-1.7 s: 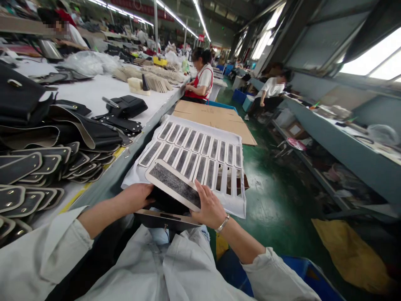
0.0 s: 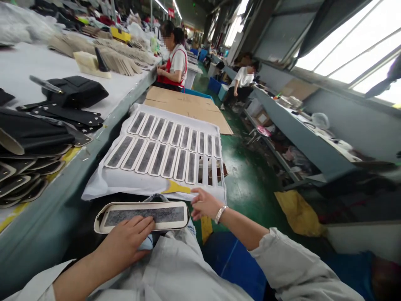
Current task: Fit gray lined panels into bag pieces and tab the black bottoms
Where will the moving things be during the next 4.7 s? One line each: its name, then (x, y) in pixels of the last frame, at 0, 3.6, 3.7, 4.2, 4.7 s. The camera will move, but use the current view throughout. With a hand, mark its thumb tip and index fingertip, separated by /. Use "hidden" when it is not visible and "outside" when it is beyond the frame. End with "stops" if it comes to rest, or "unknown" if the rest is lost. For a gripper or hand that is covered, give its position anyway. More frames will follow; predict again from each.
black leather bag piece: (135, 234) (143, 232) (146, 233) stops
left hand: (144, 247)/(155, 225) (108, 213)/(99, 227) (104, 209)/(101, 225) (103, 212)/(96, 229) (104, 215)/(96, 232)
right hand: (186, 208)/(186, 193) (189, 220)/(187, 223) (189, 220)/(187, 222) (189, 215)/(188, 221) (191, 215)/(190, 219)

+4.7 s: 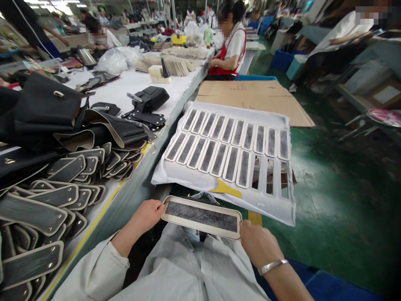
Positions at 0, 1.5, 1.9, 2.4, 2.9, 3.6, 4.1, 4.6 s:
gray lined panel with cream border: (202, 217) (203, 217) (202, 217) (197, 218) (192, 217) stops
black leather bag piece: (197, 233) (199, 233) (198, 233) (199, 234) (189, 204) stops
left hand: (165, 205)/(159, 217) (167, 203)/(162, 214) (170, 203)/(163, 207) (174, 209)/(170, 205) (222, 247)/(232, 235) (221, 251)/(231, 234) (224, 256)/(231, 235) (224, 257)/(231, 236)
right hand: (247, 231)/(244, 234) (245, 230)/(244, 235) (244, 227)/(244, 234) (244, 224)/(248, 236) (245, 218)/(241, 234) (243, 228)/(246, 241) (243, 223)/(243, 237) (245, 226)/(245, 233)

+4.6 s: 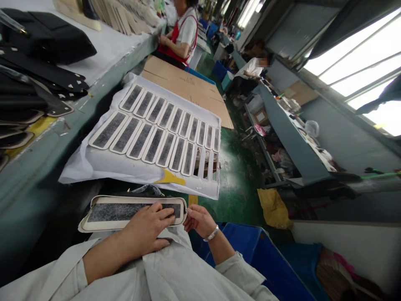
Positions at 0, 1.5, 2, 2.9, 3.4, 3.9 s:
gray lined panel with cream border: (133, 214) (133, 213) (144, 214) (136, 213) (144, 216) (146, 219)
black leather bag piece: (128, 199) (129, 199) (154, 201) (137, 198) (151, 232) (139, 207)
left hand: (168, 244)/(175, 221) (168, 244)/(175, 221) (130, 219)/(139, 207) (116, 197)/(121, 185) (157, 204)/(170, 205) (162, 208)/(171, 202)
right hand: (188, 209)/(187, 215) (186, 208)/(186, 213) (175, 212)/(184, 215) (179, 206)/(183, 197) (181, 201)/(177, 204) (178, 211)/(177, 209)

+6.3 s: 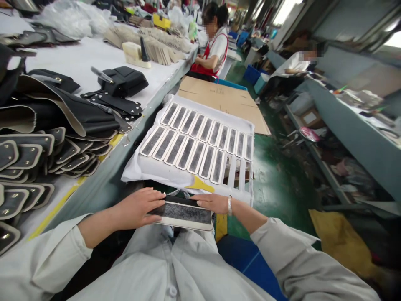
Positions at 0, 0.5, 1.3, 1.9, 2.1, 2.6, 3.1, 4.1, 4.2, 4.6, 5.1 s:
gray lined panel with cream border: (177, 214) (174, 216) (175, 214) (175, 214) (175, 213) (175, 216) (173, 213) (165, 208) (166, 208) (168, 206) (161, 230)
black leather bag piece: (179, 201) (176, 205) (176, 203) (176, 203) (177, 203) (176, 229) (174, 226) (177, 220) (176, 221) (173, 220) (146, 244)
left hand: (157, 216)/(165, 204) (178, 230)/(186, 228) (180, 230)/(187, 227) (184, 226)/(185, 228) (183, 226)/(184, 226) (169, 234)/(168, 227) (170, 222)/(168, 225) (138, 211)/(140, 213) (138, 209)/(139, 212) (130, 211)/(131, 193) (86, 281)/(90, 253)
right hand: (196, 203)/(189, 198) (208, 235)/(204, 233) (208, 234)/(203, 232) (205, 229)/(205, 225) (206, 229)/(208, 215) (190, 245)/(187, 226) (178, 236)/(178, 219) (148, 224)/(153, 204) (146, 221)/(149, 202) (130, 225)/(135, 197) (145, 239)/(159, 207)

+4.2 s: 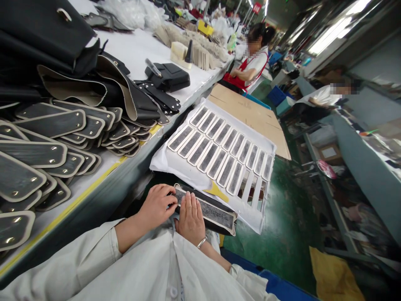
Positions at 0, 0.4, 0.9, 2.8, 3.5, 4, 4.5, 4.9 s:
gray lined panel with cream border: (199, 208) (203, 207) (208, 229) hidden (218, 219) (215, 218) (210, 218) (209, 221)
black leather bag piece: (209, 223) (208, 222) (191, 239) hidden (217, 231) (213, 230) (208, 231) (208, 233)
yellow plastic scraper: (217, 191) (217, 191) hidden (216, 188) (258, 216) (236, 231) stops
left hand: (176, 202)/(176, 205) (170, 202)/(174, 185) (128, 256)/(134, 232) unknown
right hand: (176, 215)/(183, 198) (164, 215)/(174, 190) (188, 233)/(209, 207) (222, 196)/(223, 192) (271, 219)/(258, 225) (247, 219)/(246, 228) (246, 216)/(244, 224) (245, 219)/(243, 227)

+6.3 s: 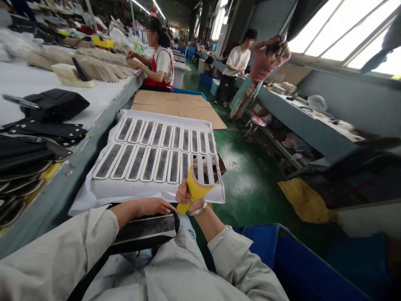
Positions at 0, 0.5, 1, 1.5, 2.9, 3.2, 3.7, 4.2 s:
gray lined panel with cream border: (143, 228) (132, 228) (128, 232) (127, 233) (124, 230) stops
black leather bag piece: (139, 245) (140, 227) (131, 221) (128, 220) (123, 221) (122, 222) (120, 222) (124, 245)
yellow plastic scraper: (193, 191) (197, 195) (194, 262) (185, 237) (178, 236) (193, 213) (187, 200) (159, 213)
left hand: (170, 216)/(176, 215) (167, 243)/(175, 207) (166, 233)/(173, 208) (167, 233)/(177, 204) (163, 241)/(169, 205) (161, 234)/(164, 210) (165, 234)/(170, 211) (60, 229)/(84, 211)
right hand: (192, 176)/(186, 190) (196, 180)/(189, 191) (195, 260)/(192, 255) (184, 236)/(184, 238) (181, 233)/(181, 237) (188, 213)/(188, 216) (177, 198)/(177, 200) (157, 216)/(160, 212)

